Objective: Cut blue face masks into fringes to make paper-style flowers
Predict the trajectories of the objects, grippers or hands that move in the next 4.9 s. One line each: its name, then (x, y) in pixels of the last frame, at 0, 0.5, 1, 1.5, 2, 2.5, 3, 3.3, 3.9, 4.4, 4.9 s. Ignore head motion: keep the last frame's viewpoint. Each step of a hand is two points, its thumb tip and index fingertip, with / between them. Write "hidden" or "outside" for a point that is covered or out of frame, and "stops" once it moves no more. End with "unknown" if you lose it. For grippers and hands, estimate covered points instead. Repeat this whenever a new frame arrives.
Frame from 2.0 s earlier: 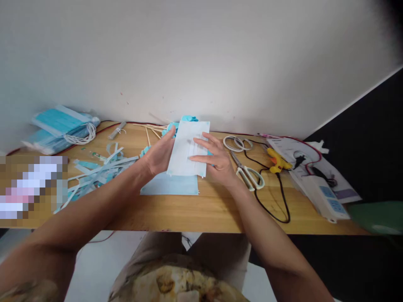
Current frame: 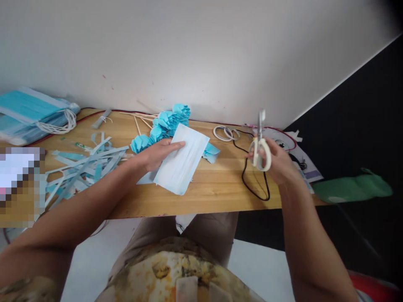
pale blue pleated face mask: (182, 159) (181, 164) (192, 128) (189, 136) (171, 112) (175, 117) stops
white-handled scissors: (260, 144) (213, 133) (232, 118) (227, 125) (217, 131) (212, 134) stops
left hand: (188, 142)/(186, 152) (189, 147)/(186, 159) (155, 107)/(186, 123) (185, 135)/(182, 133) (162, 113)/(158, 116) (167, 117)/(164, 122) (169, 116)/(164, 122) (167, 115)/(163, 119) (164, 116)/(161, 116) (165, 116)/(163, 122) (166, 116)/(163, 122)
right hand: (250, 148)/(249, 138) (210, 138)/(206, 132) (218, 120)/(224, 116) (212, 129)/(218, 123) (210, 136)/(204, 133) (206, 138)/(198, 136) stops

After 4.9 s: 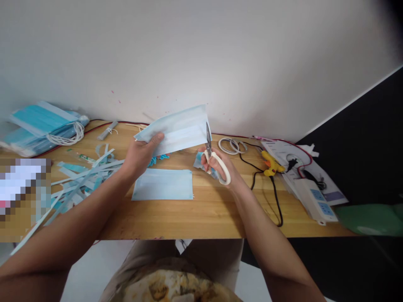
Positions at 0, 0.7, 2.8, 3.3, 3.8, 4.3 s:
pale blue pleated face mask: (175, 132) (179, 137) hidden (179, 139) stops
right hand: (207, 156)/(199, 153) (209, 157)/(203, 160) (205, 156)/(206, 160) stops

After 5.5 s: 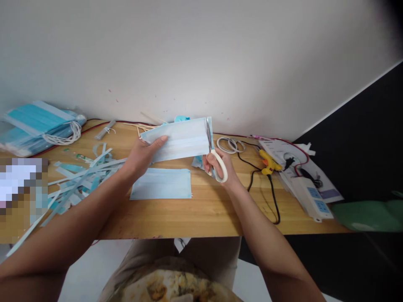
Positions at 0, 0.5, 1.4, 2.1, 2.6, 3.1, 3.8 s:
left hand: (169, 136)/(170, 131) (169, 136)/(170, 131) (170, 137)/(170, 133) (167, 135)/(167, 135) (171, 137)/(167, 139) (173, 142)/(170, 145) (176, 142)/(173, 141)

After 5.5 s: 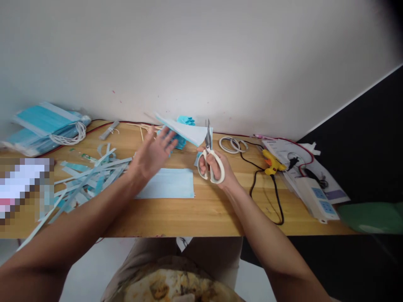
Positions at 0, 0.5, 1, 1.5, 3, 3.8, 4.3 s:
pale blue pleated face mask: (188, 131) (172, 138) (160, 142) (155, 128) (220, 141) (216, 141) (202, 139)
white-handled scissors: (209, 152) (204, 159) (200, 161) (202, 160) (241, 143) (235, 144) (233, 145)
left hand: (157, 124)/(168, 126) (169, 134)/(180, 135) (175, 139)/(175, 136) (174, 139)/(171, 139) unknown
right hand: (205, 152)/(198, 151) (195, 168)/(192, 158) (193, 172)/(189, 161) (195, 162)/(190, 158) (224, 147)/(226, 135) (219, 150)/(219, 136) (218, 152)/(215, 138)

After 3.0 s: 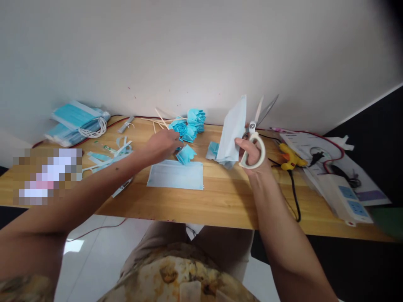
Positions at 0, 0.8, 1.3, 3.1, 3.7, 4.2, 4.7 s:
pale blue pleated face mask: (232, 133) (227, 133) (213, 130) (204, 144) (214, 164) (210, 169) (210, 155)
white-handled scissors: (254, 134) (247, 136) (245, 137) (246, 135) (247, 135) (242, 137) (244, 134)
right hand: (236, 139)/(238, 127) (230, 142)/(230, 129) (228, 144)/(227, 131) (235, 135)/(230, 125) (229, 141)/(233, 129) (227, 144)/(228, 130) (226, 142)/(229, 129)

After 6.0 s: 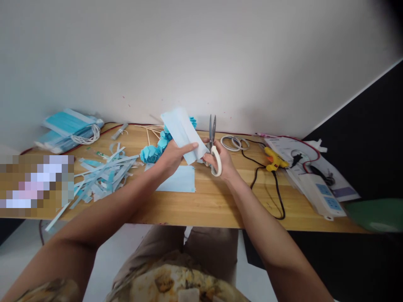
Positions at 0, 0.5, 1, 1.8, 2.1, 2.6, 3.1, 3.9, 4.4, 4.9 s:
pale blue pleated face mask: (184, 134) (172, 106) (172, 96) (181, 104) (181, 103) (185, 106) stops
left hand: (200, 142)/(200, 138) (189, 117)/(184, 115) (189, 109)/(184, 109) (195, 123)/(192, 121) stops
right hand: (200, 154)/(203, 143) (208, 144)/(205, 141) (202, 153)/(194, 151) (201, 146)/(195, 145) (199, 144)/(193, 143) (202, 146)/(195, 143) (201, 146)/(196, 144) (200, 148)/(196, 144) stops

